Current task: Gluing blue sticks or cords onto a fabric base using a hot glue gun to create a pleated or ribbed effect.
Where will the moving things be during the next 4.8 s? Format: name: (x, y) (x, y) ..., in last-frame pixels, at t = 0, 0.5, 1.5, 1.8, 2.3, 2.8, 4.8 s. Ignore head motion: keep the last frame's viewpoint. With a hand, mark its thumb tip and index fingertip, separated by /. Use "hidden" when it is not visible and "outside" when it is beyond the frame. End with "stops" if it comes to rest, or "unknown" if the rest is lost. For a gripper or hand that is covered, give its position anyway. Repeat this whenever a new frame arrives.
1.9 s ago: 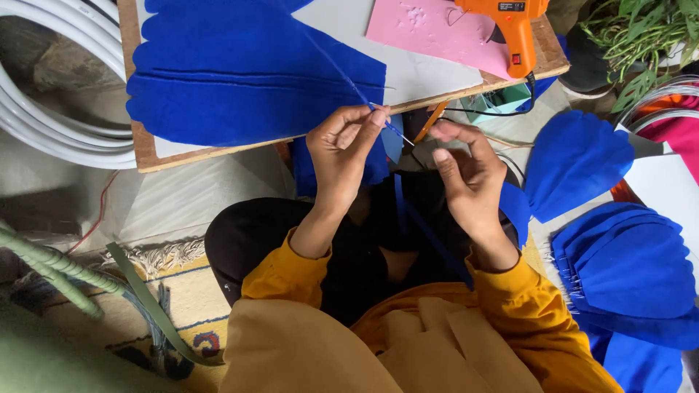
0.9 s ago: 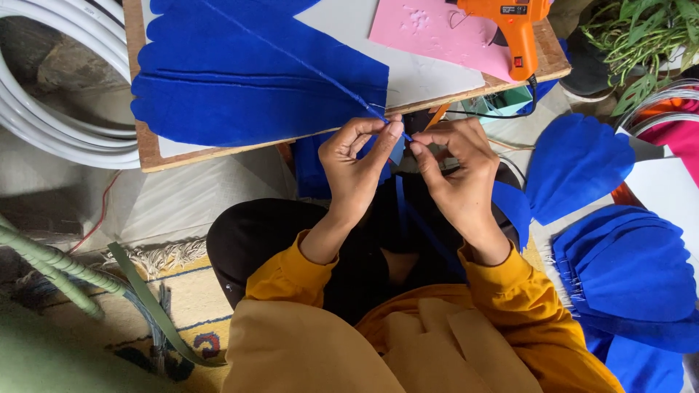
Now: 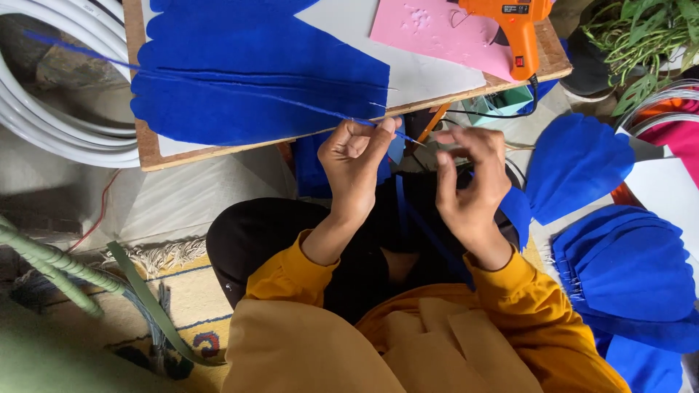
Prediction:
orange hot glue gun: (514, 19) (514, 19) (514, 19) (514, 19) (514, 19) (514, 19) (624, 65)
blue wrapped wire stick: (224, 85) (241, 91) (344, 46) (303, 37) (271, 59) stops
left hand: (394, 123)/(389, 135) (405, 137)/(396, 146) (323, 97)/(321, 97) (275, 103)/(225, 75) (274, 114)/(236, 90) (274, 118)/(231, 91) (248, 116)/(215, 90)
right hand: (440, 148)/(451, 124) (408, 137)/(427, 116) (429, 93)/(436, 88) (405, 79)/(402, 70) (395, 91)/(386, 70) (559, 67)/(567, 72) (635, 19)/(606, 7)

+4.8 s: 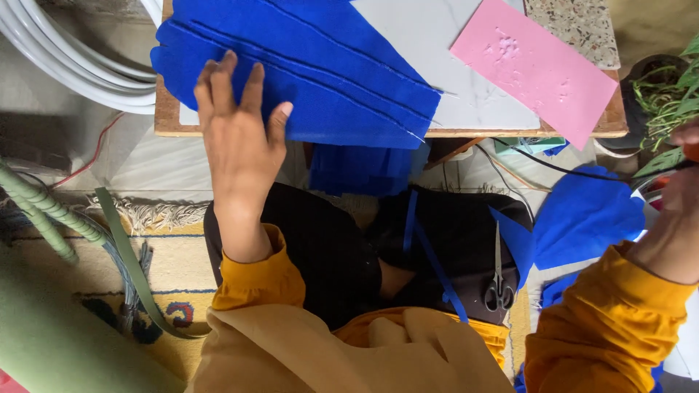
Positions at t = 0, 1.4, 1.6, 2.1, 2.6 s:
orange hot glue gun: (691, 151) outside outside outside outside
blue wrapped wire stick: (315, 69) (315, 71) (314, 90) stops
blue wrapped wire stick: (300, 77) (307, 93) (304, 108) (304, 110) (307, 118)
blue scalloped fabric petal: (297, 68) (313, 75) (308, 85) (313, 92) (314, 97)
left hand: (286, 103)/(257, 66) (282, 81)/(260, 67) (286, 98)/(254, 85) (288, 102)/(243, 51) (390, 13)/outside
right hand: outside/(695, 87) (434, 23)/(421, 0) (433, 26)/outside outside outside

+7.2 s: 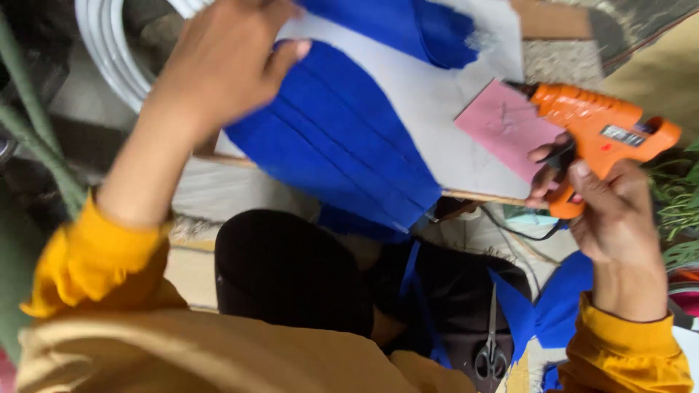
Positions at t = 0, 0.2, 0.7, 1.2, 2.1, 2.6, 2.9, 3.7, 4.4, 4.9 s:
orange hot glue gun: (603, 129) (592, 126) (568, 133) (578, 136) (585, 141) (597, 144) (594, 148) (634, 129) (607, 136) (593, 127)
blue scalloped fabric petal: (333, 140) (333, 140) (327, 142) (337, 121) stops
stack of blue fabric petals: (382, 22) (355, 50) (355, 50) (361, 38) (364, 7) (359, 15) (365, 10) (375, 16) stops
left hand: (297, 42)/(290, 11) (300, 186)/(285, 143) (356, 202)/(326, 162) (384, 76)/(372, 28) (390, 25)/outside (259, 44)/(234, 31) (261, 47)/(236, 20) (338, 55)/(339, 30) (333, 76)/(335, 49) (334, 75)/(338, 54)
right hand: (575, 167)/(561, 142) (567, 160)/(552, 137) (547, 169)/(526, 154) (556, 174)/(542, 148) (560, 177)/(547, 150) (571, 184)/(557, 154) (567, 187)/(553, 160) (600, 164)/(590, 142) (590, 162)/(593, 154) (654, 187)/(684, 167)

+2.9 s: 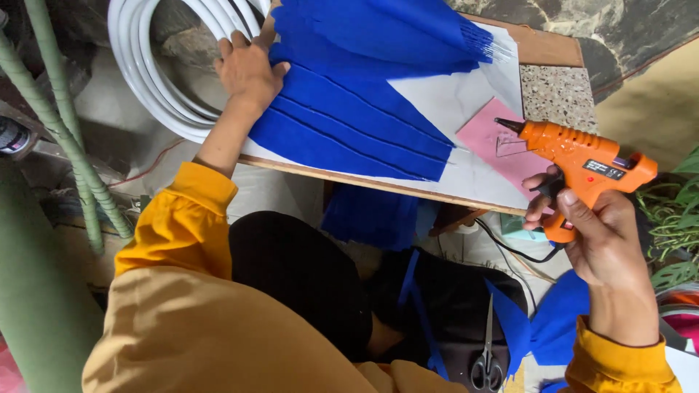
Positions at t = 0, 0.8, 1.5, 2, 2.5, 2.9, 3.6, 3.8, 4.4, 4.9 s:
orange hot glue gun: (587, 162) (622, 145) (602, 155) (593, 152) stops
stack of blue fabric petals: (377, 38) (386, 42) (386, 42) (386, 42) (350, 25) (361, 21) (368, 21) stops
bundle of blue wrapped wires: hidden hidden hidden hidden hidden hidden (415, 6) (415, 6) outside outside
left hand: (282, 67)/(261, 42) (353, 75)/(355, 53) (347, 94)/(350, 70) (347, 93)/(352, 74) (362, 126)/(348, 102) (363, 122)/(351, 92) (355, 92)/(337, 66) (344, 117)/(331, 95) outside (311, 36)/outside
right hand: (563, 197)/(549, 172) (593, 177)/(583, 157) (586, 179)/(589, 172) (643, 198)/(668, 178) (420, 66)/outside (412, 27)/outside (390, 65)/(382, 39) (394, 49)/(391, 40) (383, 18)/(402, 31) (442, 33)/(449, 6)

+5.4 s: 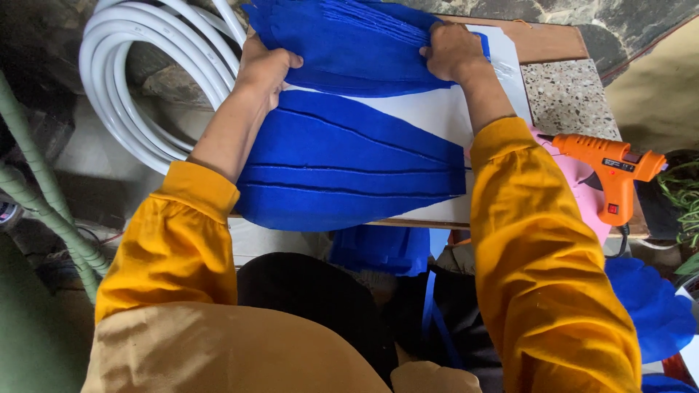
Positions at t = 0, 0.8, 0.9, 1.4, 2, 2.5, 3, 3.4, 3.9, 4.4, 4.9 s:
orange hot glue gun: (613, 165) (613, 165) (613, 165) (613, 165) (613, 165) (613, 165) (613, 165) (613, 165) (677, 171) (544, 124) (432, 164)
blue scalloped fabric petal: (339, 164) (339, 164) (339, 164) (339, 164) (339, 164) (339, 164) (341, 147) (341, 145) (333, 150) (335, 144) (348, 149)
stack of blue fabric petals: (360, 46) (399, 61) (388, 57) (401, 72) (404, 57) (400, 55) (448, 77) stops
bundle of blue wrapped wires: (388, 24) (458, 16) (444, 22) (388, 31) (389, 29) (395, 42) (397, 61) stops
left hand: (294, 64)/(275, 23) (411, 56)/(403, 59) (430, 65)/(410, 52) (371, 98)/(390, 77) (437, 65)/(428, 61) (411, 111)/(421, 70) (407, 173)/(400, 134) (401, 175)/(404, 127) (279, 218)/(277, 204) (304, 198)/(270, 174) (303, 204)/(281, 181)
right hand: (424, 51)/(436, 39) (450, 22)/(455, 14) (434, 28)/(440, 19) (416, 57)/(415, 29) (428, 45)/(421, 22) (445, 48)/(428, 19) (476, 67)/(486, 52) (680, 229)/outside (649, 187)/(652, 181) (602, 177)/(571, 151) (445, 186)/(440, 169)

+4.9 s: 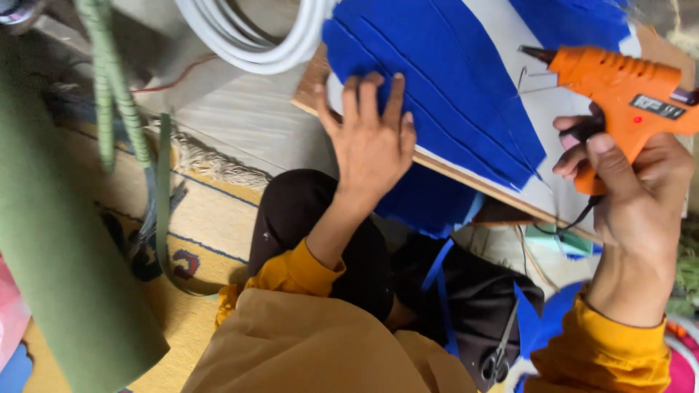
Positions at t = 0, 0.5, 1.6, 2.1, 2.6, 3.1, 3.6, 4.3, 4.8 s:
orange hot glue gun: (631, 98) outside outside outside (694, 126) (466, 35) (413, 34) stops
blue wrapped wire stick: (428, 111) (440, 112) (458, 113) (453, 117) (431, 128) stops
left hand: (409, 109)/(395, 74) (432, 122)/(418, 89) (453, 130)/(444, 96) (454, 131)/(438, 92) (453, 129)/(420, 90) (447, 137)/(411, 100) (442, 131)/(407, 98) stops
right hand: (596, 136)/(594, 118) (675, 183)/(675, 156) (683, 188)/(692, 163) (668, 187)/(668, 169) (645, 165)/(644, 145) (459, 77)/(457, 67) (414, 75)/(418, 55) (425, 74)/(426, 61) (421, 71)/(421, 51)

